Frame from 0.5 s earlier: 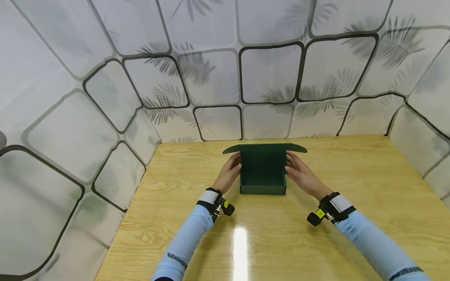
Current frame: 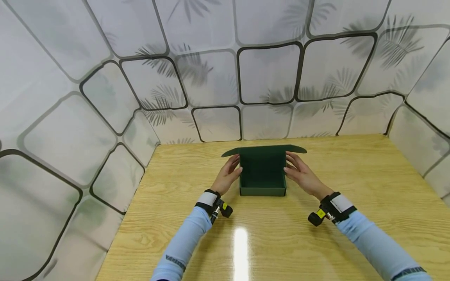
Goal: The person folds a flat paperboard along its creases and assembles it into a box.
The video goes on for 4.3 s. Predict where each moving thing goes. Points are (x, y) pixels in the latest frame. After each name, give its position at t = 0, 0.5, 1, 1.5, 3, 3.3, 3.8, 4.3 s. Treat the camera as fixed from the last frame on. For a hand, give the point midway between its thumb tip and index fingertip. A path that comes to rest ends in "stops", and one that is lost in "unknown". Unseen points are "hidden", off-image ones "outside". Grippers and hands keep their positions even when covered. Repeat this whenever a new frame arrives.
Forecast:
dark green paperboard box: (263, 171) (264, 175) (264, 183) (264, 183) (264, 183) (263, 181) (265, 174) (264, 170)
left hand: (241, 161) (245, 174) (233, 183) (241, 182) (238, 188) (239, 186) (245, 156) (243, 147)
right hand: (284, 159) (282, 175) (294, 182) (278, 185) (291, 195) (288, 191) (282, 156) (284, 145)

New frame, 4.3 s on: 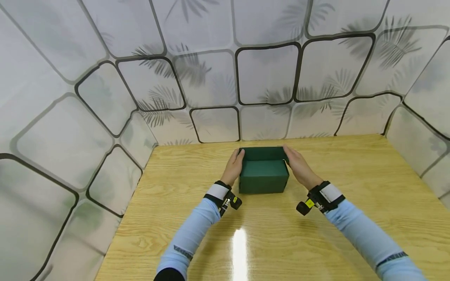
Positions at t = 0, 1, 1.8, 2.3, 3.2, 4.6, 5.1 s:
dark green paperboard box: (264, 171) (265, 172) (265, 176) (272, 174) (272, 174) (271, 173) (272, 177)
left hand: (242, 148) (242, 150) (247, 167) (254, 170) (261, 175) (248, 161) (250, 169)
right hand: (283, 145) (282, 148) (279, 160) (262, 172) (284, 169) (289, 158) (286, 170)

